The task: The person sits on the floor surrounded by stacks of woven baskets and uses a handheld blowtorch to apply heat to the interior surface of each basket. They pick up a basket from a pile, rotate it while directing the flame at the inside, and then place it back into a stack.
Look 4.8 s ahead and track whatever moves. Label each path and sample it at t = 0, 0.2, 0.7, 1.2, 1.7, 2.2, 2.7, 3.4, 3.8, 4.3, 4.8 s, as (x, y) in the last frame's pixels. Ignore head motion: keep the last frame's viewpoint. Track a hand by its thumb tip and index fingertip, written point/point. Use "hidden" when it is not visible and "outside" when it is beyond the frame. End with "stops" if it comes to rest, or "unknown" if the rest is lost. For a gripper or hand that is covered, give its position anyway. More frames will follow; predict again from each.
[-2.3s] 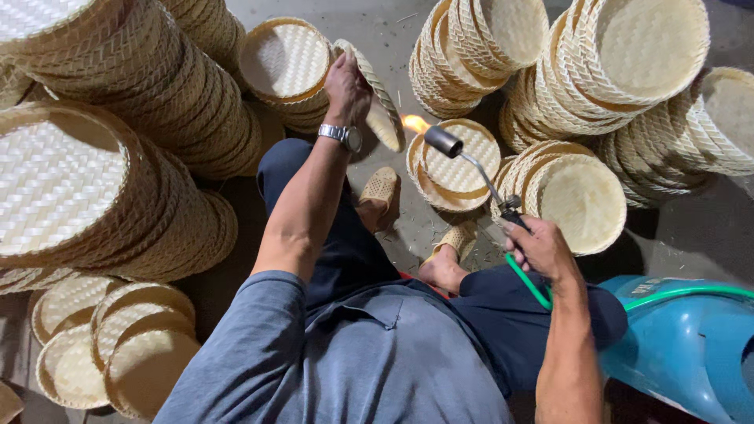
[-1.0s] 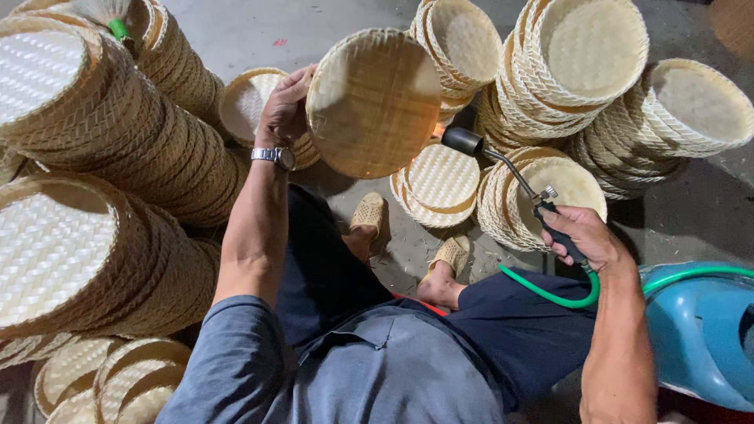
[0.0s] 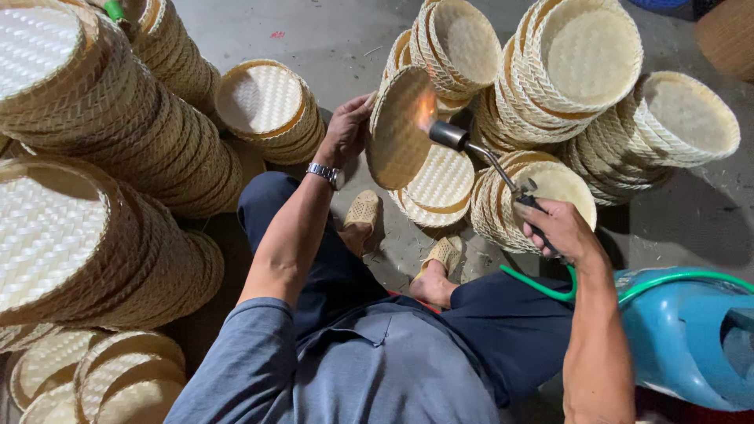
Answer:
gas blowtorch with green hose: (504, 175) (491, 179) (471, 179) (479, 148) (500, 160) (533, 174) (522, 166) (540, 134) (508, 143) (520, 136) (520, 146)
round woven bamboo basket: (401, 127) (397, 117) (388, 118) (370, 134) (271, 94) (244, 106) (247, 112) (258, 108) stops
round woven bamboo basket: (439, 177) (439, 177) (439, 177) (439, 177) (439, 177) (439, 177) (439, 177) (439, 177) (431, 180) (432, 191) (386, 97)
left hand: (369, 100)/(380, 93) (362, 93)/(372, 84) (362, 93)/(372, 84) (364, 97)/(374, 89) (317, 115)/(325, 111) (290, 144)/(295, 146) (300, 149)/(293, 132) (418, 208)/(409, 203) (414, 213)/(413, 217) (410, 217)/(413, 214) (364, 143)/(360, 146)
right hand: (521, 207)/(524, 227) (513, 215)/(514, 232) (500, 214)/(507, 232) (499, 192)/(504, 209) (514, 215)/(514, 225) (548, 238)/(544, 239) (532, 225)/(528, 224) (524, 185)/(520, 195) (503, 187)/(497, 195) (513, 186)/(507, 198) (520, 201)/(515, 205)

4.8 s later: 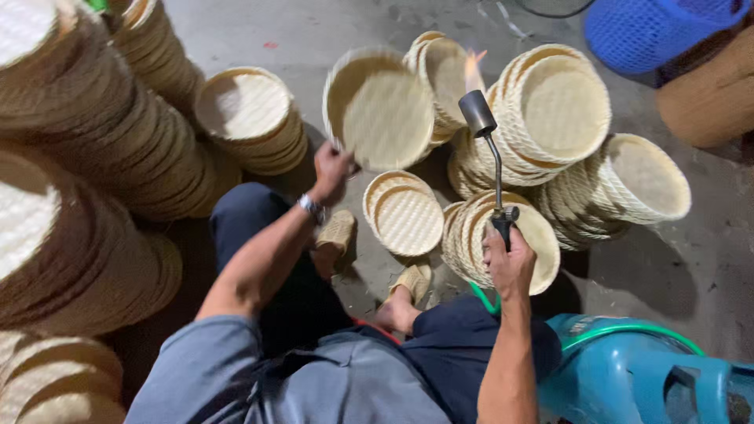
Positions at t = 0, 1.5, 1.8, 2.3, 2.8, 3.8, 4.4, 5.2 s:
gas blowtorch with green hose: (498, 179) (479, 178) (489, 164) (491, 165) (461, 156) (532, 171) (521, 177) (452, 212)
round woven bamboo basket: (378, 111) (378, 93) (383, 107) (387, 131) (388, 138) (430, 150) (433, 229) (374, 98)
left hand: (351, 150)/(347, 152) (336, 130)/(339, 124) (337, 135)/(338, 130) (340, 138)/(337, 139) (346, 138)/(343, 137) (383, 189)/(386, 187) (394, 182)/(396, 156) (338, 127)/(337, 125)
right hand: (491, 230)/(486, 233) (481, 216)/(487, 224) (490, 211)/(491, 218) (492, 205)/(496, 220) (472, 199)/(477, 212) (480, 212)/(485, 219) (498, 235)/(505, 237) (463, 259)/(468, 254)

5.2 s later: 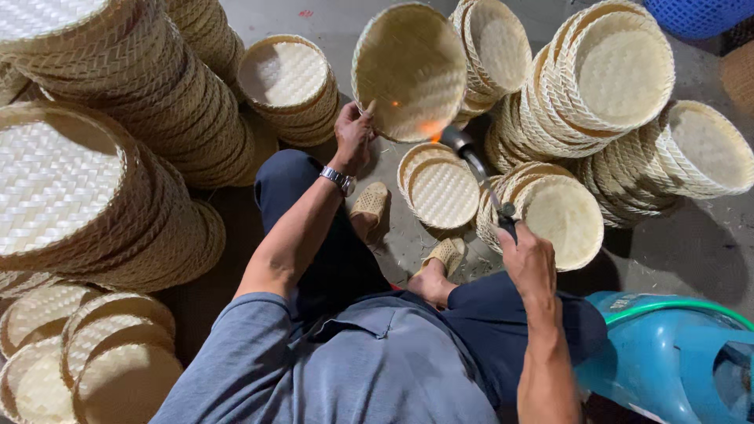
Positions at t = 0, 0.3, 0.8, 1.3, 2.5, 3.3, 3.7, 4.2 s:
gas blowtorch with green hose: (487, 186) (497, 174) (509, 160) (525, 155) (553, 174) (508, 174) (499, 167) (483, 183)
round woven bamboo basket: (409, 73) (405, 71) (409, 72) (417, 74) (421, 136) (413, 113) (429, 115) (415, 83)
left hand: (371, 106)/(369, 105) (369, 104)/(367, 104) (366, 97)/(367, 93) (369, 93)/(372, 87) (404, 156)/(412, 116) (407, 105)/(393, 98) (389, 100)/(398, 106) (368, 88)/(378, 80)
right hand: (498, 232)/(502, 227) (501, 218)/(510, 218) (515, 208)/(521, 210) (535, 195)/(537, 213) (553, 221)/(549, 237) (513, 219)/(509, 225) (499, 214)/(501, 232) (493, 230)/(496, 242)

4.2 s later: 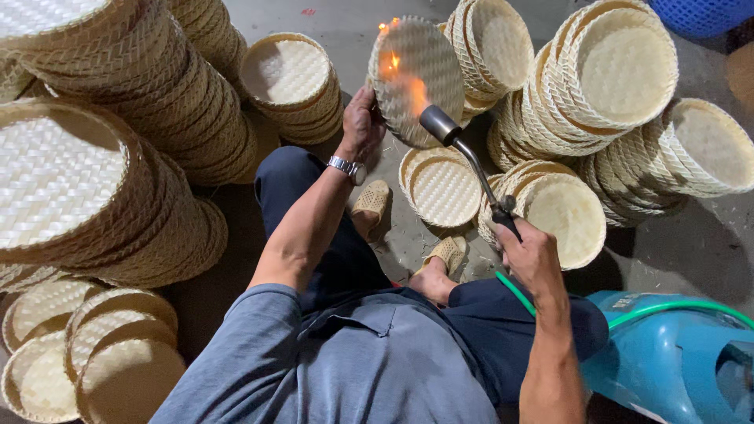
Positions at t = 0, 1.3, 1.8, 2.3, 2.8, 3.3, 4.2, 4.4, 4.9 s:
gas blowtorch with green hose: (484, 181) (546, 161) (551, 161) (540, 150) (532, 186) (493, 166) (547, 150) (530, 147) (505, 162)
round woven bamboo basket: (416, 81) (410, 55) (416, 67) (420, 91) (419, 86) (441, 81) (428, 107) (437, 112) (428, 81)
left hand: (369, 87)/(379, 79) (337, 43)/(354, 35) (347, 37)/(363, 36) (371, 56)/(382, 60) (357, 60)/(373, 56) (383, 80)/(395, 74) (383, 77)/(394, 81) (387, 78)/(399, 82) (378, 77)/(388, 71)
right hand: (495, 228)/(498, 240) (550, 217)/(544, 234) (559, 212)/(551, 224) (554, 201)/(548, 221) (540, 225)/(535, 238) (513, 213)/(513, 233) (552, 203)/(547, 219) (545, 199)/(540, 216) (515, 216)/(513, 239)

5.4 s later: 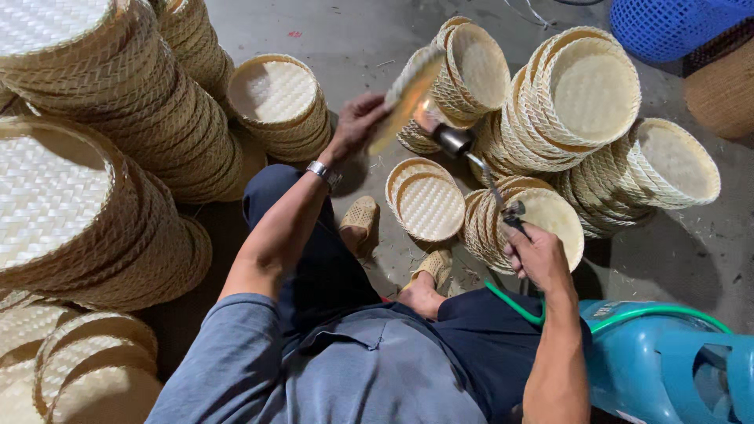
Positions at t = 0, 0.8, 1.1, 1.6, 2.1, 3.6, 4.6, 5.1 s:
gas blowtorch with green hose: (492, 186) (478, 168) (545, 159) (535, 166) (521, 165) (503, 126) (479, 161) (463, 141)
round woven bamboo basket: (406, 99) (424, 114) (341, 58) (260, 68) (263, 85) (270, 79) stops
round woven bamboo basket: (430, 207) (430, 207) (430, 207) (430, 207) (430, 207) (426, 202) (408, 124) (414, 123)
left hand: (390, 109)/(395, 101) (394, 173)/(397, 169) (358, 111)/(361, 116) (293, 120)/(298, 115) (298, 146)/(302, 140) (411, 218)/(401, 214) (377, 153)/(375, 157) (379, 141)/(376, 141)
right hand: (509, 226)/(506, 242) (497, 211)/(500, 227) (540, 216)/(535, 231) (532, 223)/(528, 237) (521, 218)/(517, 222) (500, 174)/(496, 184) (491, 207)/(490, 220) (467, 189)/(472, 200)

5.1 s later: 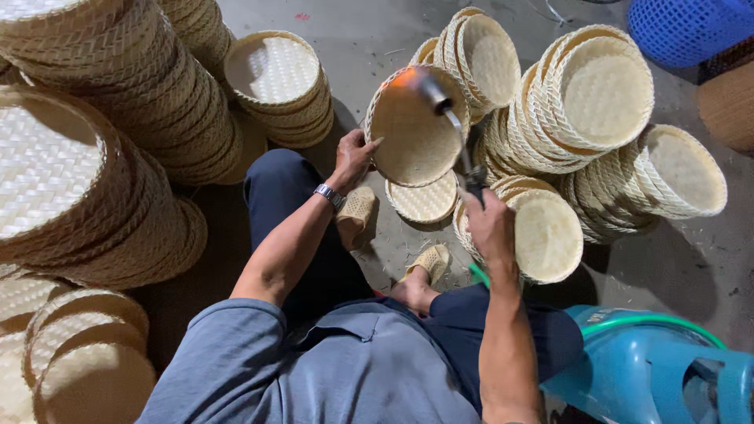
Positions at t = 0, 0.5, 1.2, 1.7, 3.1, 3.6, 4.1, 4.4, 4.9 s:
gas blowtorch with green hose: (464, 147) (479, 154) (487, 169) (462, 202) (551, 152) (580, 154) (558, 165) (471, 189) (469, 196)
round woven bamboo basket: (416, 125) (415, 134) (413, 117) (388, 84) (445, 118) (467, 188) (451, 198) (441, 135) (407, 75)
left hand: (379, 140)/(376, 139) (374, 147)/(371, 141) (374, 137)/(373, 140) (356, 125)/(355, 126) (395, 164)/(400, 158) (403, 162)/(393, 135) (406, 156)/(408, 159) (391, 135)/(394, 138) (360, 110)/(362, 110)
right hand: (465, 197)/(469, 208) (479, 194)/(481, 210) (485, 217)/(482, 228) (475, 245)/(477, 260) (498, 196)/(504, 202) (522, 212)/(537, 211) (535, 217)/(535, 225) (482, 239)/(492, 242) (482, 237)/(492, 235)

